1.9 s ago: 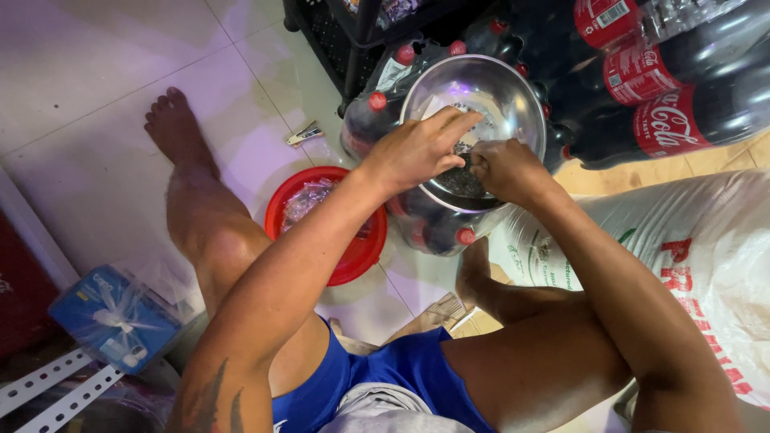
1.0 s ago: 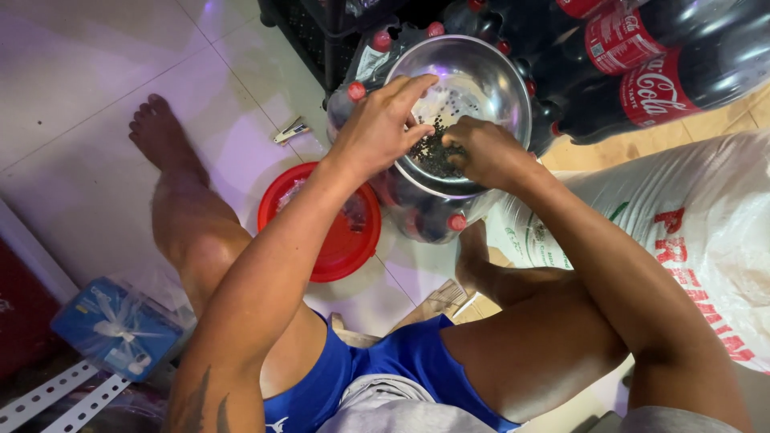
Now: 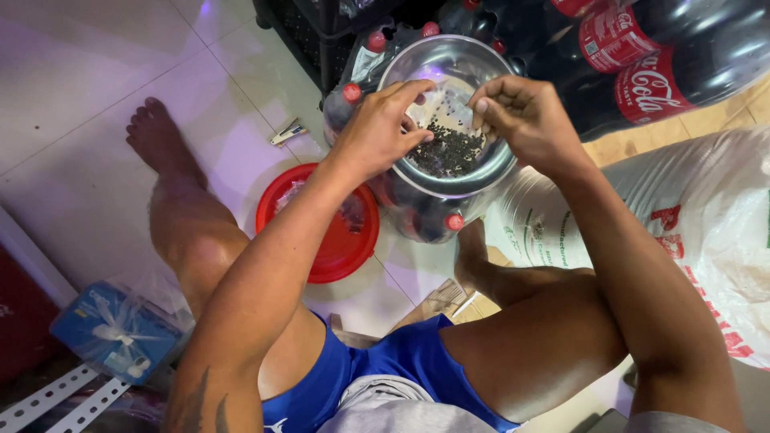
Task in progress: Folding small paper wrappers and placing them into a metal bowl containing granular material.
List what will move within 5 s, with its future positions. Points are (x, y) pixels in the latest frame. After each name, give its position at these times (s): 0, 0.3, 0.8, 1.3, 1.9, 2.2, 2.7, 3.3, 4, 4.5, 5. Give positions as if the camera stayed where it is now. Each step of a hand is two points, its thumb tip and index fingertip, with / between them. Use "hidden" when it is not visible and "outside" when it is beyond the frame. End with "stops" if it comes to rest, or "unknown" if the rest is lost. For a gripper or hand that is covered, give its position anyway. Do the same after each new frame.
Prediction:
small clear plastic wrapper: (452, 106) (456, 104) (450, 111) (441, 131) (453, 103) (454, 99) (450, 111) (445, 122) (429, 117) (436, 106) (455, 102)
left hand: (423, 138)/(434, 84) (426, 141)/(440, 88) (425, 143)/(442, 89) (438, 141)/(453, 81) (445, 141)/(450, 84) (430, 110)/(441, 98) (426, 101)/(436, 95) (429, 102)/(439, 95) (417, 93)/(427, 87) (415, 97)/(425, 91) (423, 113)/(435, 105)
right hand: (476, 107)/(472, 109) (477, 104)/(474, 97) (472, 132)/(465, 124) (460, 158)/(463, 157) (465, 117)/(467, 103) (471, 107)/(473, 95) (473, 130)/(472, 130) (467, 158)/(464, 158) (450, 161)/(441, 156) (471, 130)/(458, 122) (489, 94)/(485, 86)

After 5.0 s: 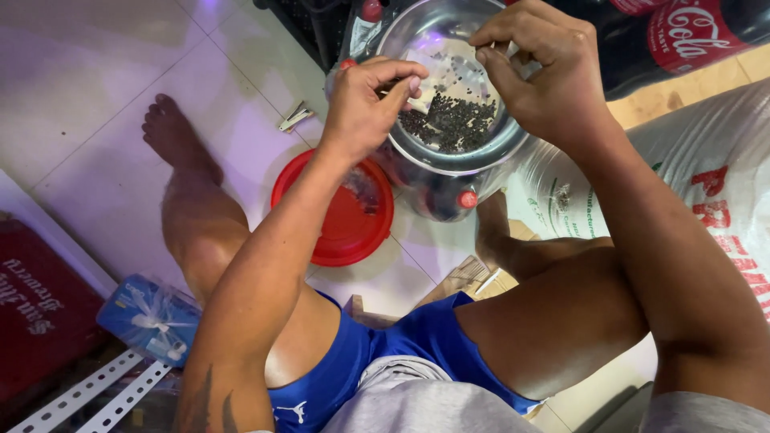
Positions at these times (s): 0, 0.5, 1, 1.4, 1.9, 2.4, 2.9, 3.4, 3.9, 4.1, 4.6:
small clear plastic wrapper: (448, 67) (445, 71) (417, 92) (424, 89) (434, 80) (451, 67) (451, 64) (446, 75) (441, 93) (441, 92) (458, 71)
left hand: (416, 83)/(428, 72) (410, 73)/(422, 62) (408, 71)/(418, 62) (409, 72)/(420, 64) (407, 70)/(418, 61) (409, 74)/(420, 63) (418, 82)/(428, 72) (414, 77)/(425, 66) (411, 76)/(422, 66) (412, 78)/(423, 67) (419, 88)/(431, 77)
right hand: (483, 54)/(477, 45) (486, 66)/(475, 59) (433, 140)/(418, 119) (445, 136)/(442, 129) (470, 104)/(458, 100) (484, 65)/(490, 69) (480, 43)/(475, 42) (493, 94)/(485, 97) (478, 138)/(477, 141) (482, 133)/(473, 135) (492, 63)/(488, 50)

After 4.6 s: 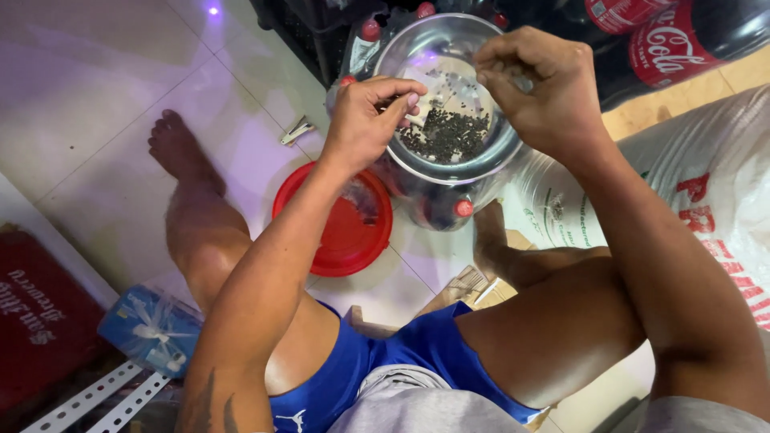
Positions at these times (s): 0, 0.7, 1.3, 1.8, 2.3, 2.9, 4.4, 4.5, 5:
small clear plastic wrapper: (451, 84) (451, 81) (445, 105) (442, 107) (451, 86) (448, 82) (445, 105) (445, 101) (449, 81)
right hand: (483, 77)/(479, 64) (483, 70)/(478, 53) (474, 131)/(473, 127) (476, 142)/(473, 148) (486, 77)/(488, 77) (476, 73)/(470, 65) (477, 138)/(483, 146) (477, 123)/(483, 136) (482, 64)/(476, 56)

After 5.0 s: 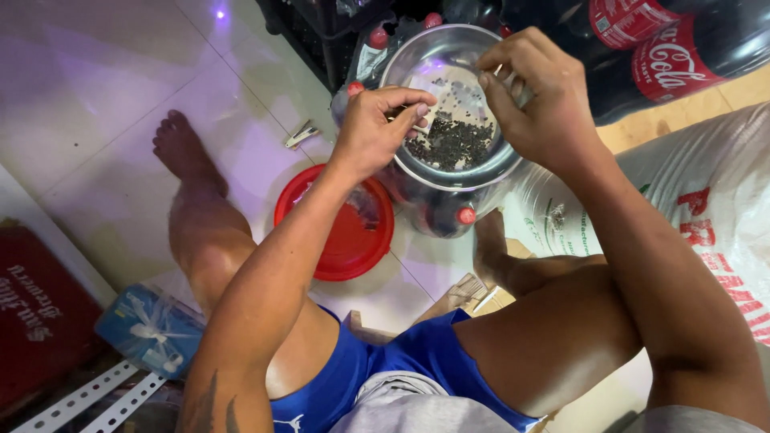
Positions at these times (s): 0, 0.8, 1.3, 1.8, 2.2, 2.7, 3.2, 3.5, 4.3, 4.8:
small clear plastic wrapper: (457, 91) (443, 107) (436, 110) (435, 106) (437, 106) (436, 108) (436, 110) (435, 109) (437, 111) (464, 111)
left hand: (423, 110)/(435, 100) (430, 109)/(436, 92) (432, 97)/(433, 89) (427, 92)/(429, 84) (430, 95)/(432, 88) (431, 96)/(434, 88) (433, 98)/(435, 90) (432, 97)/(435, 90) (433, 98)/(436, 90) (365, 105)/(363, 95)
right hand: (490, 76)/(486, 68) (454, 124)/(452, 123) (439, 131)/(442, 136) (452, 122)/(448, 114) (451, 120)/(449, 113) (448, 124)/(447, 113) (445, 125)/(446, 113) (444, 127)/(445, 113) (441, 129)/(445, 114) (473, 117)/(475, 100)

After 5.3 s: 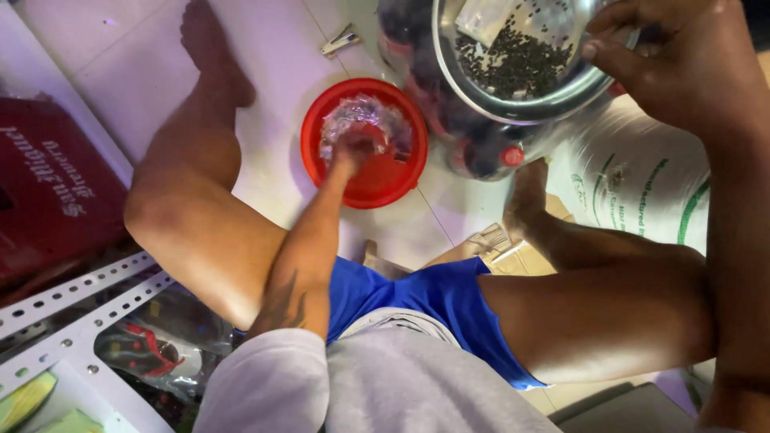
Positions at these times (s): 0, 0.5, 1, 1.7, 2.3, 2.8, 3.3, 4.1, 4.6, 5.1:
small clear plastic wrapper: (582, 43) (582, 44) (589, 12) outside outside outside outside outside outside outside
left hand: (371, 145)/(374, 134) (390, 140)/(398, 134) (377, 138)/(382, 128) outside outside outside outside/(569, 2) outside outside outside
right hand: (592, 47)/(599, 31) (594, 54)/(597, 33) (588, 19)/outside outside outside outside outside outside outside outside

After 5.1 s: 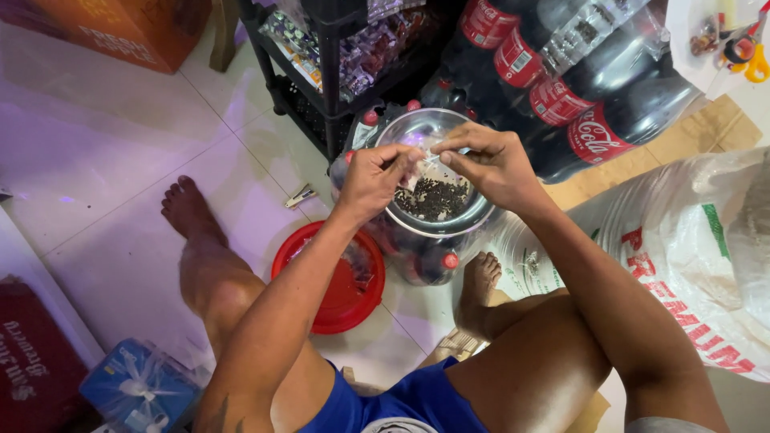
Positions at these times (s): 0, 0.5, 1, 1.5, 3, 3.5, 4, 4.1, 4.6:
small clear plastic wrapper: (427, 152) (422, 162) (425, 162) (417, 172) (422, 169) (423, 167) (426, 168) (424, 166) (421, 155)
left hand: (420, 151)/(424, 160) (426, 178)/(430, 137) (420, 184)/(427, 152) (408, 179)/(408, 144) (407, 191)/(409, 153) (407, 193)/(411, 155) (407, 192)/(410, 156) (407, 192)/(411, 156) (406, 189)/(410, 150)
right hand: (443, 158)/(436, 146) (426, 176)/(423, 156) (433, 170)/(426, 164) (437, 209)/(436, 195) (442, 199)/(442, 186) (446, 194)/(444, 191) (446, 186)/(443, 184) (446, 182)/(442, 182) (437, 159)/(430, 152)

